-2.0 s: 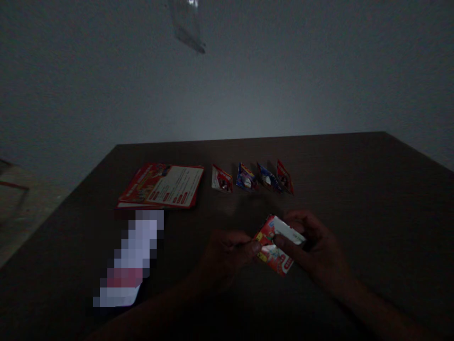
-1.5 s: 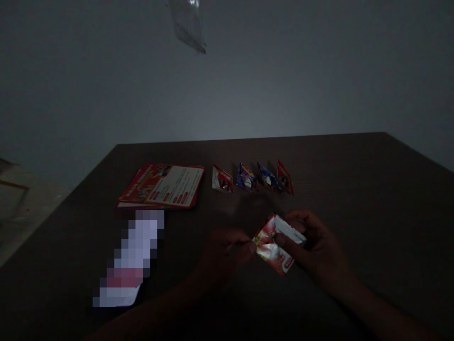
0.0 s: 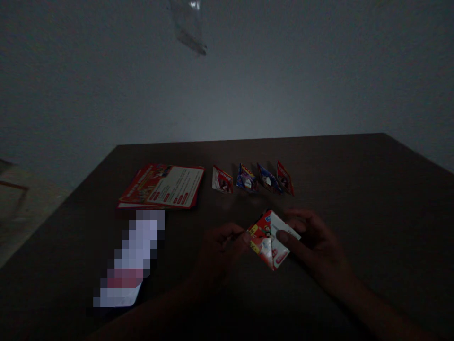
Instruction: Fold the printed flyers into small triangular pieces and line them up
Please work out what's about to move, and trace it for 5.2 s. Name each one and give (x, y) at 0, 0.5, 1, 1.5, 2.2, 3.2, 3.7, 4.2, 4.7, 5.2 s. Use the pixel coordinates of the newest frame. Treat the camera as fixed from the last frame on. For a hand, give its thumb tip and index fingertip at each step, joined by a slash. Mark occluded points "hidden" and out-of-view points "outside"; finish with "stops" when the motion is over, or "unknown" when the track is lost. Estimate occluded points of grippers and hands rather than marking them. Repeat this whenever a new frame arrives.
red and white folded flyer: (272, 240) (267, 239) (281, 283) (283, 272) (266, 256) (266, 237) (262, 228) stops
left hand: (247, 235)/(248, 247) (241, 229)/(243, 242) (260, 247)/(255, 257) (269, 252)/(268, 258) (256, 263)/(255, 228) (251, 255)/(258, 239) (249, 243)/(253, 252) (246, 237)/(241, 247) (246, 236)/(238, 248) (245, 237)/(236, 251)
right hand: (280, 233)/(285, 218) (294, 228)/(283, 219) (277, 273)/(264, 247) (283, 265)/(273, 258) (279, 243)/(270, 223) (285, 245)/(281, 236) (283, 243)/(280, 241) (281, 239)/(282, 245) stops

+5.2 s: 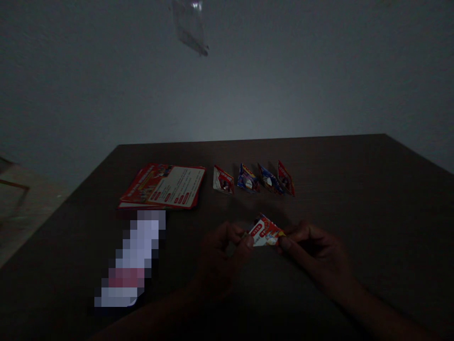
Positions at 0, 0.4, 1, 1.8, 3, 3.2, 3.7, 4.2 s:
left hand: (248, 239)/(238, 252) (248, 239)/(238, 255) (248, 240)/(233, 248) (249, 244)/(234, 260) (264, 254)/(252, 239) (264, 253)/(251, 239) (264, 251)/(248, 239) (263, 251)/(248, 240)
right hand: (281, 241)/(285, 249) (280, 240)/(286, 251) (281, 239)/(288, 251) (276, 245)/(280, 224) (270, 249)/(276, 233) (271, 250)/(277, 237) (271, 249)/(283, 242) (272, 249)/(285, 240)

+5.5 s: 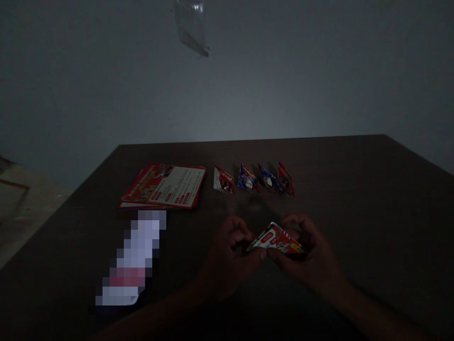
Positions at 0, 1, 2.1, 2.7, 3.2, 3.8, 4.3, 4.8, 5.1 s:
red and white folded flyer: (275, 241) (279, 241) (272, 233) (265, 238) (264, 240) (261, 246) (263, 248) (263, 252) (263, 254)
left hand: (264, 252)/(248, 240) (262, 253)/(250, 241) (260, 249)/(244, 234) (264, 250)/(248, 235) (268, 253)/(252, 233) (271, 256)/(261, 246) (270, 255)/(264, 261) (271, 256)/(263, 265) (272, 256)/(262, 267)
right hand: (269, 252)/(282, 229) (269, 251)/(279, 222) (276, 242)/(284, 218) (271, 250)/(275, 223) (269, 250)/(280, 224) (267, 250)/(267, 252) stops

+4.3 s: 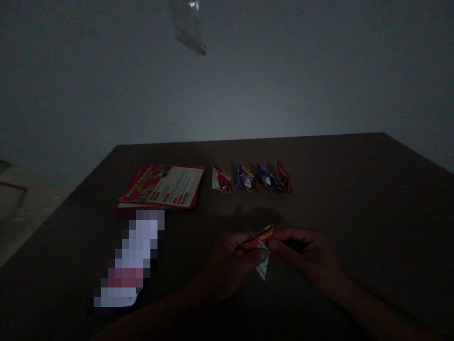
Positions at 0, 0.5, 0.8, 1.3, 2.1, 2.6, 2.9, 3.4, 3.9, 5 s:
red and white folded flyer: (262, 246) (261, 250) (262, 252) (262, 257) (262, 264) (264, 249) (265, 242) (264, 240) (264, 242) (271, 237)
left hand: (269, 252)/(263, 259) (270, 254)/(262, 263) (271, 254)/(261, 265) (272, 255)/(263, 266) (273, 259)/(262, 273) (267, 249)/(263, 251) (256, 236)/(257, 233) (251, 228)/(251, 236) (252, 228)/(251, 237) (268, 254)/(264, 226)
right hand: (268, 246)/(267, 246) (269, 246)/(267, 248) (268, 245)/(266, 247) (269, 247)/(268, 248) (270, 243)/(271, 250) (282, 228)/(282, 237) (285, 226)/(286, 236) (274, 245)/(274, 242) (273, 246)/(272, 245) (278, 244)/(267, 242)

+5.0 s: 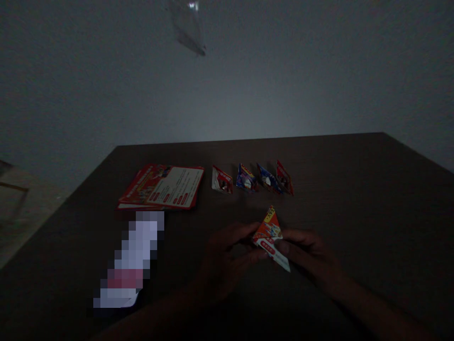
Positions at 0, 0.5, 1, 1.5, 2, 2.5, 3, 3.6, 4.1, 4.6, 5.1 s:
red and white folded flyer: (270, 238) (272, 238) (274, 245) (265, 235) (265, 234) (264, 236) (263, 237) (263, 242) (259, 253) (260, 260) (262, 271)
left hand: (267, 255)/(263, 227) (266, 255)/(266, 229) (268, 254)/(267, 236) (258, 242)/(259, 239) (255, 241)/(257, 245) (255, 240)/(256, 250) (255, 238)/(256, 244) (259, 244)/(260, 245) (263, 251)/(260, 264) (265, 254)/(262, 267) (267, 256)/(264, 264)
right hand: (277, 245)/(266, 243) (278, 267)/(260, 253) (276, 281)/(257, 252) (287, 262)/(281, 217) (281, 251)/(280, 224) (280, 243)/(280, 233) (279, 239)/(279, 237) (274, 242)/(274, 244) (270, 248)/(271, 262) (272, 255)/(282, 282) (270, 262)/(290, 282)

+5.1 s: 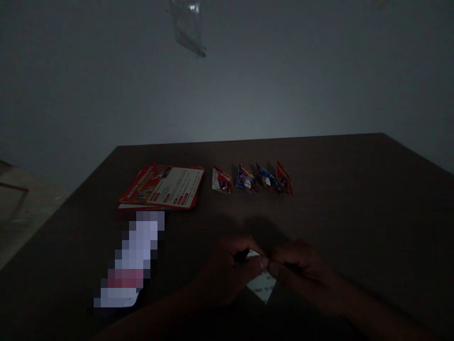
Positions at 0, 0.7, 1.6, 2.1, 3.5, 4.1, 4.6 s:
red and white folded flyer: (261, 276) (261, 279) (270, 261) (259, 254) (257, 262) (276, 272) (260, 244)
left hand: (267, 261)/(264, 268) (261, 248)/(249, 271) (268, 279)/(276, 255) (257, 256)/(262, 255) (248, 237)/(263, 245) (274, 273)/(275, 269) (258, 252)/(257, 252)
right hand: (269, 267)/(289, 287) (271, 266)/(293, 285) (276, 244)/(284, 262) (274, 247)/(273, 257) (270, 255)/(270, 262) (275, 264)/(274, 272) (280, 247)/(277, 260)

